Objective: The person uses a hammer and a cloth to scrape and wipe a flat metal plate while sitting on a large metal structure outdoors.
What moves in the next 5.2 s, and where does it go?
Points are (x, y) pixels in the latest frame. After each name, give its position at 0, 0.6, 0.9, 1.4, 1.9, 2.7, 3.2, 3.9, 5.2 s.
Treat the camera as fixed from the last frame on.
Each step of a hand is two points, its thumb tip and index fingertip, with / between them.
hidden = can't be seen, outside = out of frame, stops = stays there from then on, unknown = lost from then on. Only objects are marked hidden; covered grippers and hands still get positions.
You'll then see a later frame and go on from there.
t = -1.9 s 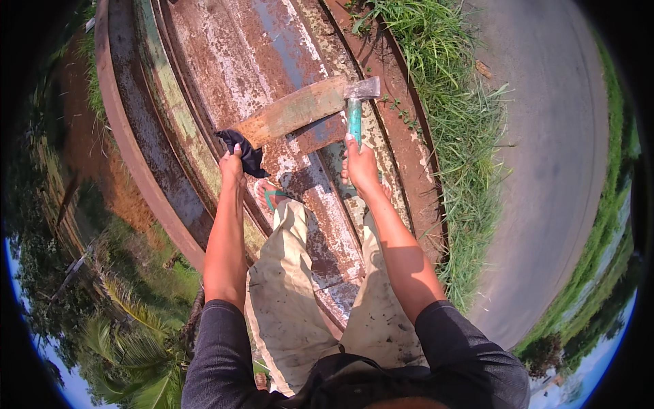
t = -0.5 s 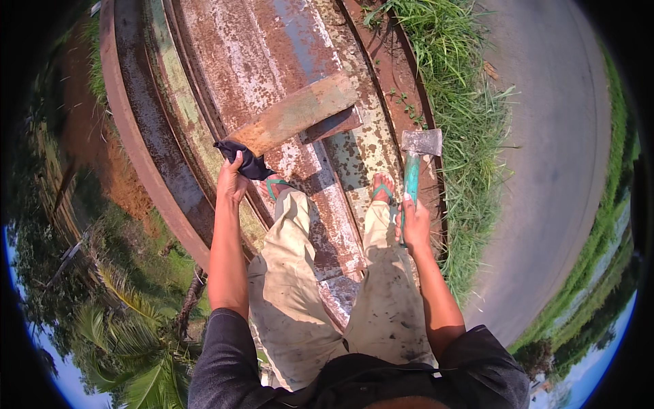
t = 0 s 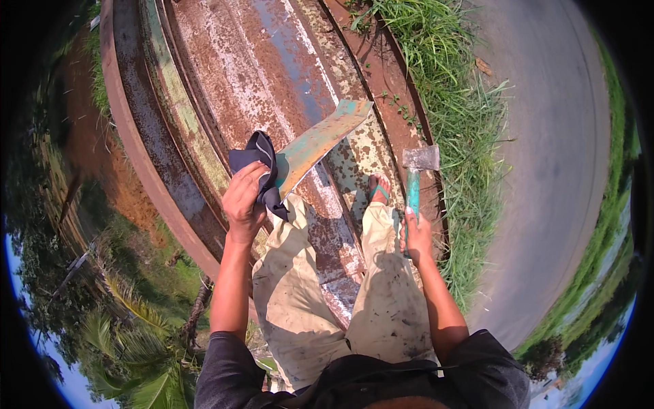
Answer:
hatchet-style hammer with teal handle: (414, 182) (421, 208) (434, 221) (446, 224) (337, 220) (276, 195) (277, 194) (276, 194) (309, 222)
rusty metal plate with teal paint: (315, 145) (307, 205) (350, 200) (320, 209) (245, 214) (230, 220) (233, 205) (236, 214) (238, 226)
dark navy cloth: (262, 172) (269, 227) (323, 209) (292, 228) (221, 228) (204, 248) (204, 257) (221, 237) (221, 236)
left hand: (269, 185)/(266, 170) (272, 249)/(278, 236) (318, 231)/(330, 218) (291, 250)/(298, 233) (220, 242)/(226, 230) (196, 258)/(191, 248) (204, 263)/(194, 253) (221, 236)/(217, 231) (222, 234)/(221, 231)
right hand: (410, 208)/(405, 223) (416, 230)/(412, 243) (429, 243)/(422, 255) (440, 242)/(437, 253) (341, 244)/(345, 245) (277, 212)/(287, 211) (281, 211)/(290, 210) (282, 209)/(292, 208) (303, 233)/(298, 219)

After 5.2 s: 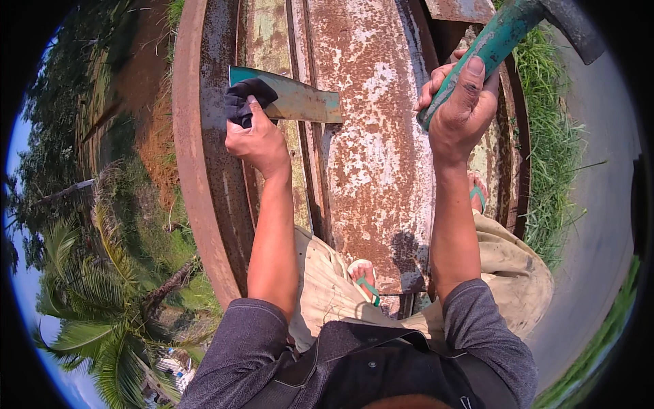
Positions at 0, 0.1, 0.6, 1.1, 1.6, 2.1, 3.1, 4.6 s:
hatchet-style hammer with teal handle: (506, 33) (497, 41) (356, 135) (472, 70) (480, 37) (375, 86) (368, 111) (371, 123)
rusty metal plate with teal paint: (288, 98) (288, 95) (299, 92) (289, 100) (295, 99) (299, 108) (302, 103) (300, 113)
dark navy cloth: (248, 100) (250, 97) (265, 97) (252, 101) (254, 102) (260, 109) (264, 107) (262, 115)
left hand: (253, 95)/(252, 95) (253, 95)/(250, 99) (270, 92)/(266, 95) (256, 99)/(253, 105) (258, 100)/(266, 117) (264, 104)/(270, 103) (267, 106)/(269, 105) (265, 109)/(272, 109)
right hand: (480, 60)/(455, 58) (467, 74)/(446, 69) (352, 157)/(359, 162) (422, 84)/(411, 80) (448, 67)/(428, 77) (371, 120)/(373, 132) (363, 139)/(378, 142) (361, 151)/(369, 157)

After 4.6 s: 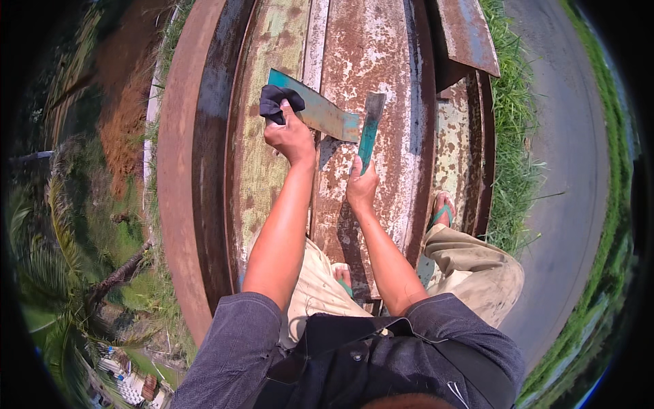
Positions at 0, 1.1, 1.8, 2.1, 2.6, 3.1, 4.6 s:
hatchet-style hammer with teal handle: (369, 133) (450, 105) (373, 137) (371, 150) (372, 148) (354, 150) (473, 115)
rusty metal plate with teal paint: (316, 109) (308, 102) (297, 97) (323, 109) (334, 111) (312, 98) (312, 96)
dark navy cloth: (279, 102) (267, 97) (248, 82) hidden hidden hidden (276, 90)
left hand: (285, 97)/(288, 100) (277, 89)/(272, 96) (261, 74)/(248, 98) (345, 75)/(314, 84) (373, 81)/(347, 89) (324, 63)/(308, 80) (288, 86)/(282, 87)
right hand: (357, 156)/(360, 164) (418, 131)/(412, 132) (366, 159)/(364, 168) (363, 168)/(361, 180) (363, 166)/(362, 174) (351, 175)/(362, 172) (450, 122)/(419, 103)

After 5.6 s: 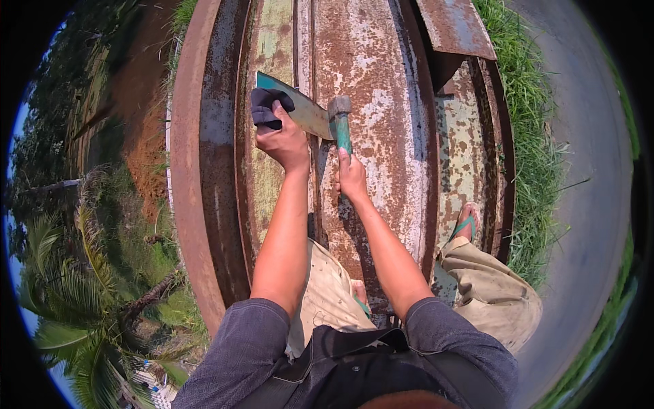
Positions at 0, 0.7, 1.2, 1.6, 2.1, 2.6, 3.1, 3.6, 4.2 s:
hatchet-style hammer with teal handle: (341, 128) (343, 135) (351, 118) (444, 70) (343, 139) (398, 75) (349, 126) (363, 171) (390, 177)
rusty metal plate with teal paint: (304, 110) (299, 109) (304, 109) (304, 113) (299, 117) (301, 111) (298, 114) (308, 112) (359, 162)
dark navy cloth: (269, 105) (267, 103) (275, 104) (270, 111) (268, 115) (277, 110) (272, 113) (282, 105) (330, 144)
left hand: (280, 102)/(274, 103) (278, 99)/(275, 98) (285, 99)/(284, 99) (281, 106)/(282, 108) (276, 111)/(275, 110) (289, 107)/(286, 105) (283, 107)/(279, 106) (292, 105)/(288, 99) (327, 160)/(331, 148)
right hand: (353, 142)/(350, 154) (348, 148)/(347, 171) (351, 138)/(349, 152) (408, 100)/(421, 95) (341, 167)/(352, 161) (368, 117)/(383, 111) (347, 156)/(354, 159) (362, 195)/(371, 201) (393, 201)/(405, 205)

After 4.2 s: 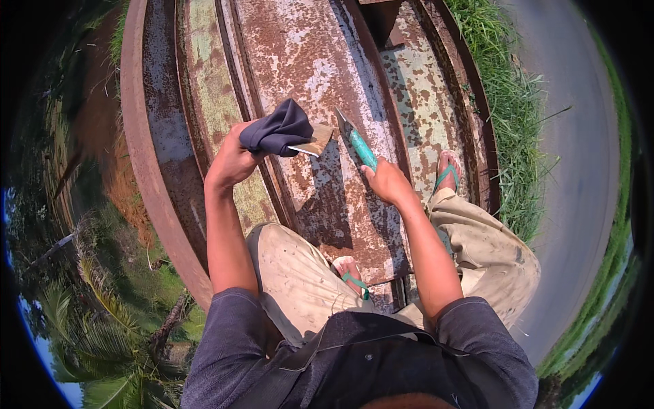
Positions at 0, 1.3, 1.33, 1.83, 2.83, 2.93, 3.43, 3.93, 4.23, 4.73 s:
hatchet-style hammer with teal handle: (358, 143) (360, 137) (360, 137) (361, 134) (357, 138) (357, 138) (360, 139) (359, 140) (358, 139) (398, 117)
rusty metal plate with teal paint: (313, 141) (317, 149) (318, 148) (313, 149) (320, 149) (319, 149) (322, 150) (319, 148) (327, 147) (328, 109)
dark navy cloth: (278, 130) (311, 191) (312, 192) (313, 196) (330, 198) (330, 198) (324, 195) (327, 197) (344, 201) (304, 156)
left hand: (278, 148)/(280, 134) (294, 197)/(307, 183) (295, 199)/(308, 184) (316, 195)/(291, 173) (327, 198)/(303, 191) (325, 196)/(305, 192) (311, 185)/(291, 174) (325, 194)/(306, 184) (334, 191)/(322, 183) (300, 161)/(295, 152)
right hand: (366, 168)/(380, 169) (371, 160)/(384, 166) (371, 159)/(385, 166) (372, 156)/(390, 163) (366, 162)/(379, 174) (366, 162)/(379, 173) (367, 163)/(379, 173) (365, 164)/(376, 172) (364, 162)/(373, 175) (399, 141)/(401, 156)

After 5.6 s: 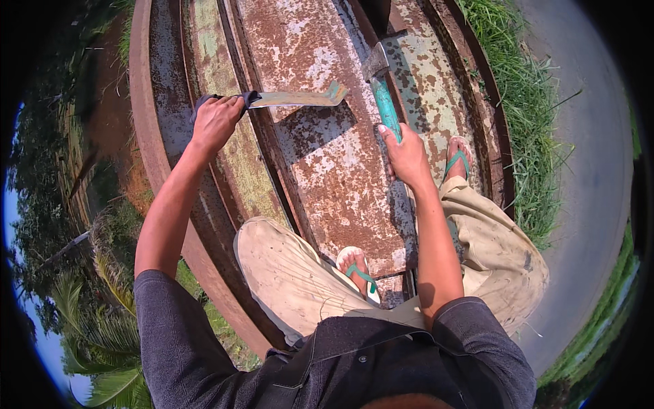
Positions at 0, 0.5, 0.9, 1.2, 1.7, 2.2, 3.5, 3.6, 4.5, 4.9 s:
hatchet-style hammer with teal handle: (383, 98) (348, 136) (349, 136) (347, 138) (351, 138) (342, 144) (332, 124) (338, 121) (379, 98) (352, 133)
rusty metal plate with teal paint: (286, 99) (300, 96) (282, 105) (272, 111) (284, 107) (279, 85) (286, 78) (289, 78) (285, 81) (275, 93)
dark navy cloth: (225, 103) (244, 87) (238, 112) (234, 127) (258, 121) (251, 84) (265, 58) (270, 58) (270, 58) (240, 85)
left hand: (236, 109)/(236, 105) (268, 116)/(273, 94) (255, 135)/(269, 108) (197, 129)/(200, 127) (246, 111)/(239, 117) (244, 69)/(232, 59) (256, 37)/(247, 28) (256, 34)/(249, 25) (256, 38)/(247, 28) (232, 73)/(218, 76)
right hand: (383, 130)/(389, 139) (352, 162)/(366, 161) (353, 162)/(368, 162) (353, 161)/(367, 162) (355, 163)/(368, 162) (347, 168)/(358, 168) (339, 139)/(355, 138) (343, 145)/(359, 149) (348, 128)/(360, 127) (354, 159)/(368, 155)

